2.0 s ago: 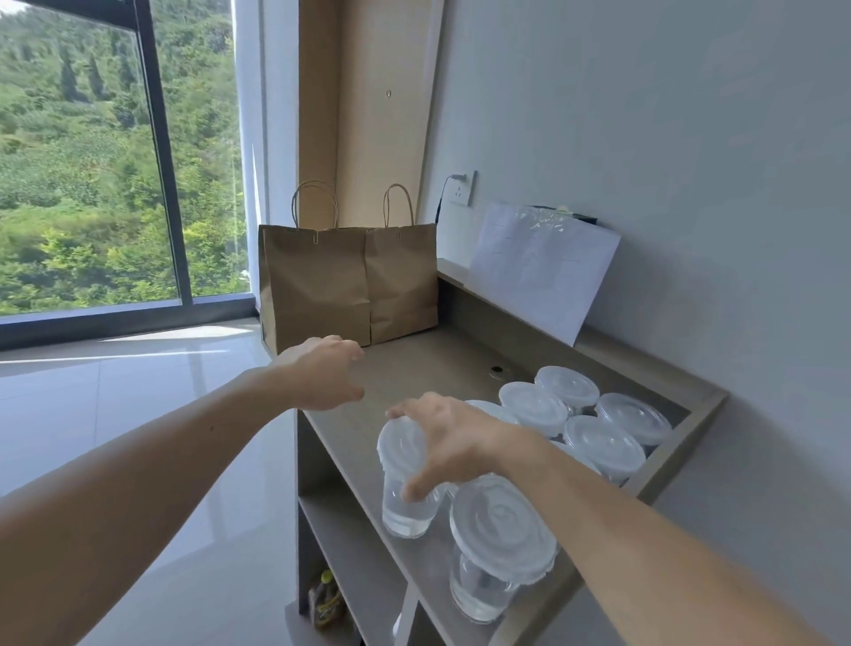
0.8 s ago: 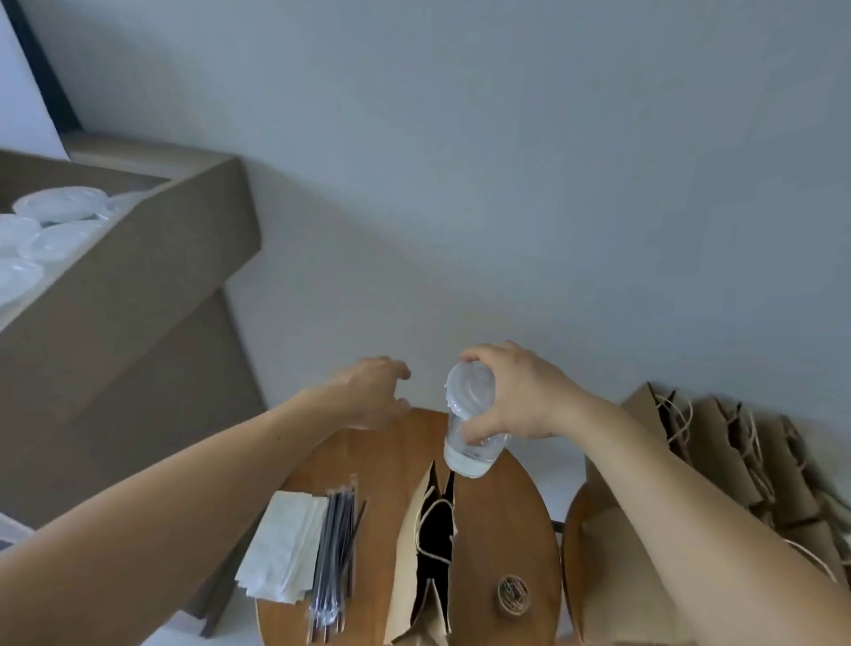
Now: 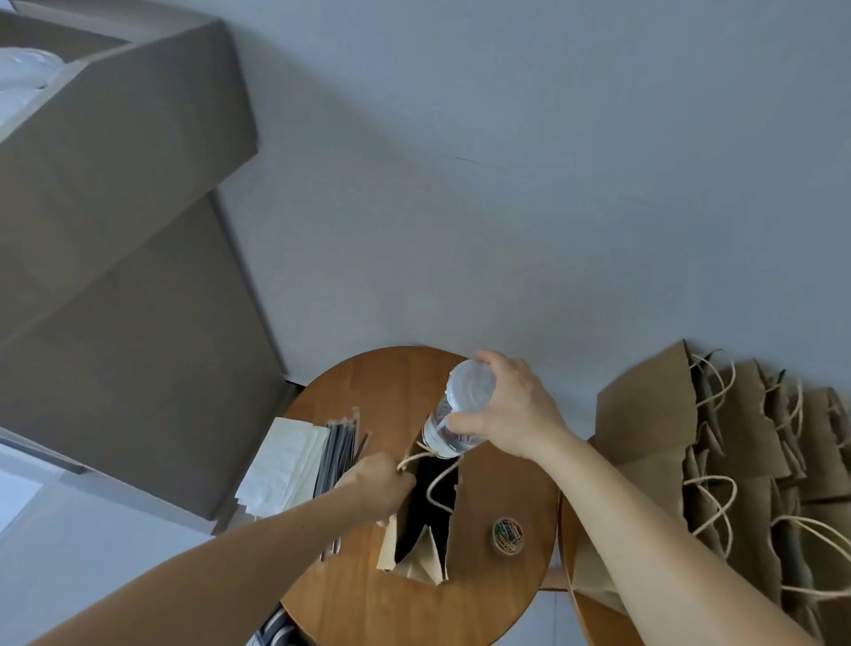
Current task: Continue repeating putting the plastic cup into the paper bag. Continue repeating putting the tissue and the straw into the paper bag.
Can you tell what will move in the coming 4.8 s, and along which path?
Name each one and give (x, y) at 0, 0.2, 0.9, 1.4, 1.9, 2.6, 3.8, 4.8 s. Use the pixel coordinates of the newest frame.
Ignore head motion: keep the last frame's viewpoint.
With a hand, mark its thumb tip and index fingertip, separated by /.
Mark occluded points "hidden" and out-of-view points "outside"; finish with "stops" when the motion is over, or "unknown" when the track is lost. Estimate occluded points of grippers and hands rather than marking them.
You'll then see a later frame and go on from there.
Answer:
clear lidded plastic cup: (460, 408) (470, 433) (418, 496) (410, 503) (426, 502) stops
brown paper bag with handles: (422, 522) (429, 501) (442, 502) (441, 501) (430, 492) stops
left hand: (403, 475)/(397, 495) (392, 470)/(389, 495) (379, 482)/(378, 490) (378, 474)/(382, 481) (369, 509)/(382, 477) (254, 434)/(263, 433) (247, 448)/(252, 442) (275, 431)/(277, 451)
right hand: (446, 421)/(473, 352) (461, 459)/(464, 374) (414, 522)/(422, 465) (410, 518)/(418, 468) (431, 389)/(430, 397) (288, 453)/(298, 467) (299, 459)/(300, 470) (284, 468)/(283, 455)

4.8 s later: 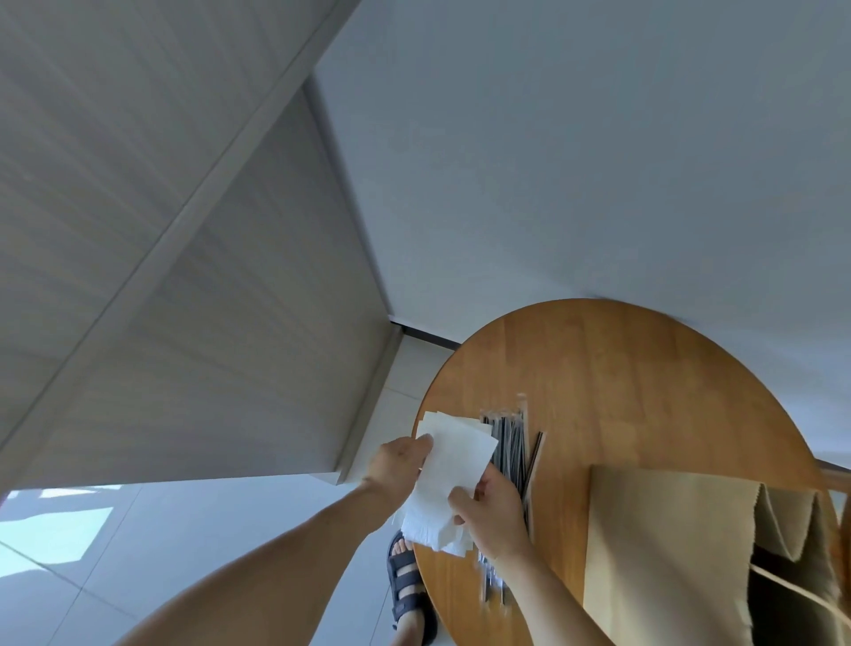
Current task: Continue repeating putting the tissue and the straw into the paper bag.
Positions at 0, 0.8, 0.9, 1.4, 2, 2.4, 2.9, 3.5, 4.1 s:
brown paper bag with handles: (705, 559) (705, 559) (705, 559) (705, 559) (705, 559) (705, 559) (687, 597) (716, 597) (698, 579)
white tissue: (448, 477) (457, 467) (457, 465) (469, 442) (586, 397) (825, 467) outside (813, 556) (676, 565)
wrapped black straw: (531, 477) (534, 476) (535, 476) (563, 426) (614, 455) outside outside (846, 595) (687, 569)
left hand: (426, 438)/(430, 463) (441, 438)/(442, 461) (444, 438)/(442, 462) (452, 406)/(467, 410) (589, 371)/(592, 373) outside/(834, 412) outside/(713, 613) (687, 600)/(689, 622) (659, 587)/(649, 598)
right hand: (451, 499)/(445, 476) (524, 482)/(523, 505) (527, 482)/(528, 509) (550, 434)/(556, 429) (603, 413)/(653, 385) (802, 483)/(800, 440) outside (806, 598)/(804, 561) (680, 571)/(692, 562)

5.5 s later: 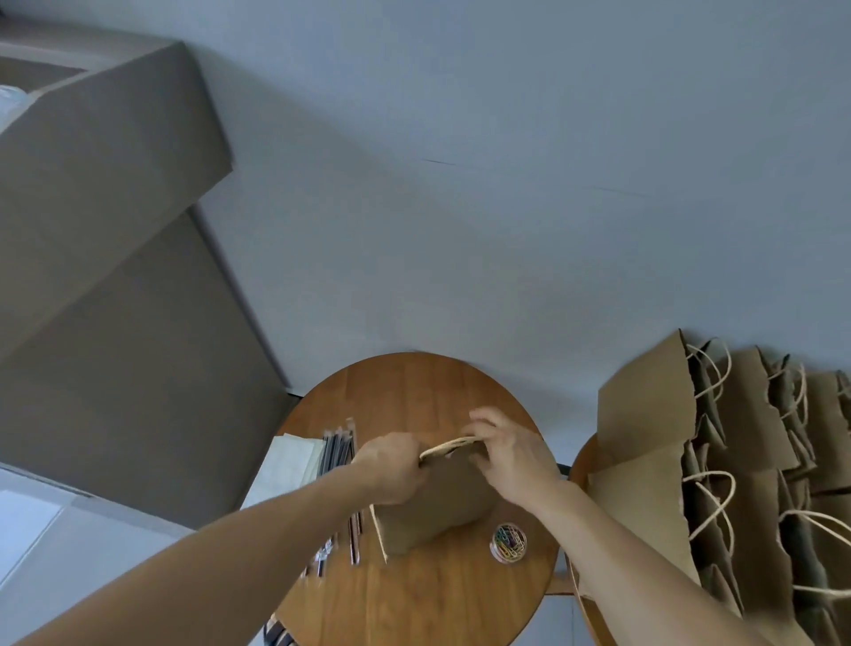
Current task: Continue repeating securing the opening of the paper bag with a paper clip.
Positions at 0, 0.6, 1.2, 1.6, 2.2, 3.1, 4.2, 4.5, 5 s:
brown paper bag with handles: (433, 495) (447, 474) (455, 471) (456, 470) (457, 469) (455, 471) (441, 471) stops
small green paper clip: hidden hidden hidden hidden hidden (514, 527) (450, 427) (444, 426) (441, 426)
left hand: (423, 461)/(409, 473) (431, 436)/(430, 441) (433, 427)/(433, 430) (430, 432)/(432, 439) (432, 432)/(435, 437) (431, 434)/(434, 441) (435, 426)/(431, 434) (431, 422)/(429, 429) (431, 420)/(428, 430)
right hand: (473, 449)/(462, 426) (486, 433)/(483, 419) (513, 532)/(514, 543) (508, 533)/(511, 534) (503, 531)/(508, 534) (517, 523)/(520, 525) (451, 425)/(448, 415) (450, 421)/(445, 414) (444, 423)/(441, 419)

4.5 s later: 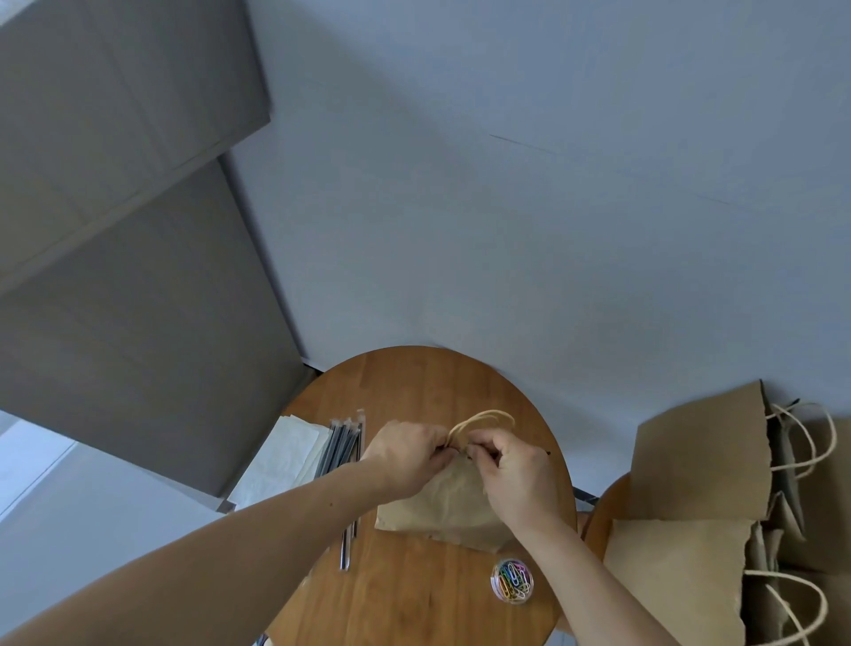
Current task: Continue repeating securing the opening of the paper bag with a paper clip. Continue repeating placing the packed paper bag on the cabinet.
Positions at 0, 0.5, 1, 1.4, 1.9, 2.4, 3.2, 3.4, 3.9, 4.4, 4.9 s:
brown paper bag with handles: (448, 497) (449, 496) (450, 502) (455, 499) (449, 507) (310, 543) hidden hidden outside outside outside
small green paper clip: (464, 450) (460, 448) (458, 460) (451, 463) (449, 461) (335, 417) hidden hidden hidden outside outside
left hand: (450, 442)/(446, 447) (449, 439)/(445, 449) (449, 446)/(439, 460) (409, 468)/(420, 423) (381, 464)/(379, 484) (222, 463)/(236, 465) unknown
right hand: (471, 446)/(467, 437) (464, 446)/(461, 441) (459, 454)/(468, 456) (525, 477)/(535, 456) (521, 477)/(523, 478) (453, 438)/(454, 447) unknown

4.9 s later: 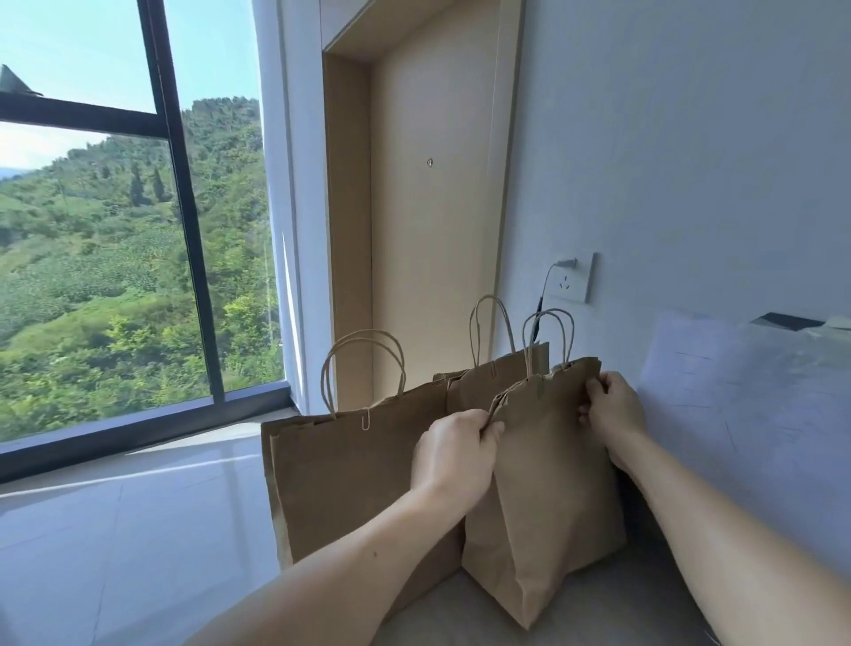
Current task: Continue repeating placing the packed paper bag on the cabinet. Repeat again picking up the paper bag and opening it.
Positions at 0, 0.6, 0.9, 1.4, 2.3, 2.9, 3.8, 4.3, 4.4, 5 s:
brown paper bag with handles: (545, 486) (546, 489) (545, 479) (544, 455) stops
left hand: (494, 421)/(474, 454) (494, 437)/(482, 454) (504, 471)/(508, 397) outside unknown
right hand: (593, 381)/(584, 390) (596, 390)/(598, 384) (606, 451)/(620, 436) unknown

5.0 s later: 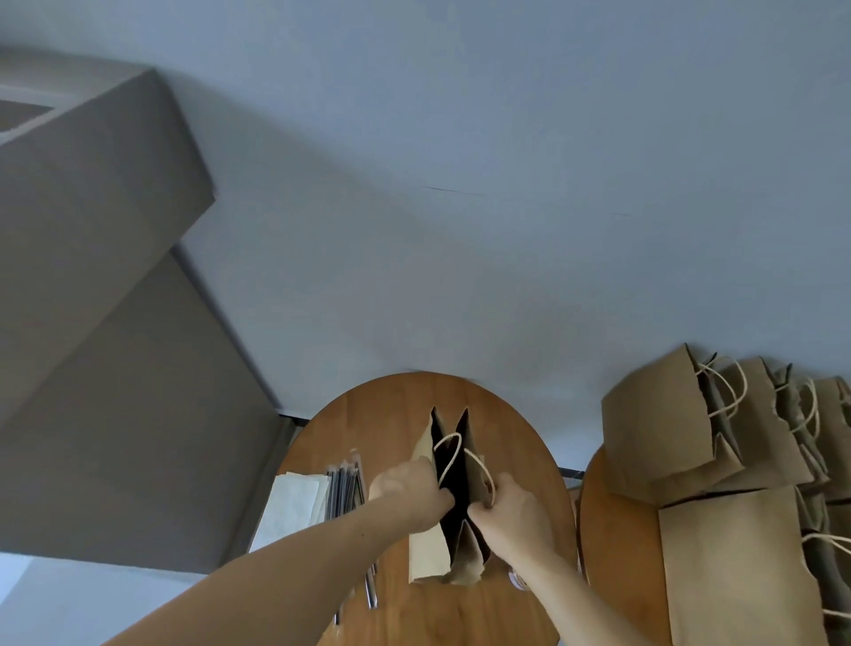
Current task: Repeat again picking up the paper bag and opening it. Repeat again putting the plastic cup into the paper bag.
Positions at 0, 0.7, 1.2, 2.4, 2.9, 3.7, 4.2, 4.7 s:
brown paper bag with handles: (448, 503) (455, 506) (437, 512) (437, 512) (437, 512) (437, 512) (437, 512) (438, 529)
clear lidded plastic cup: hidden hidden hidden outside outside (361, 286) (485, 384) (448, 406)
left hand: (447, 488)/(428, 487) (431, 506)/(398, 500) (387, 439)/(376, 405) outside outside (268, 287)/(269, 239) (415, 495)/(413, 436) (418, 493)/(411, 509)
right hand: (473, 500)/(484, 500) (475, 510)/(497, 481) (500, 437)/(498, 390) outside outside (305, 304)/(334, 191) (471, 400)/(488, 329) (440, 421)/(459, 353)

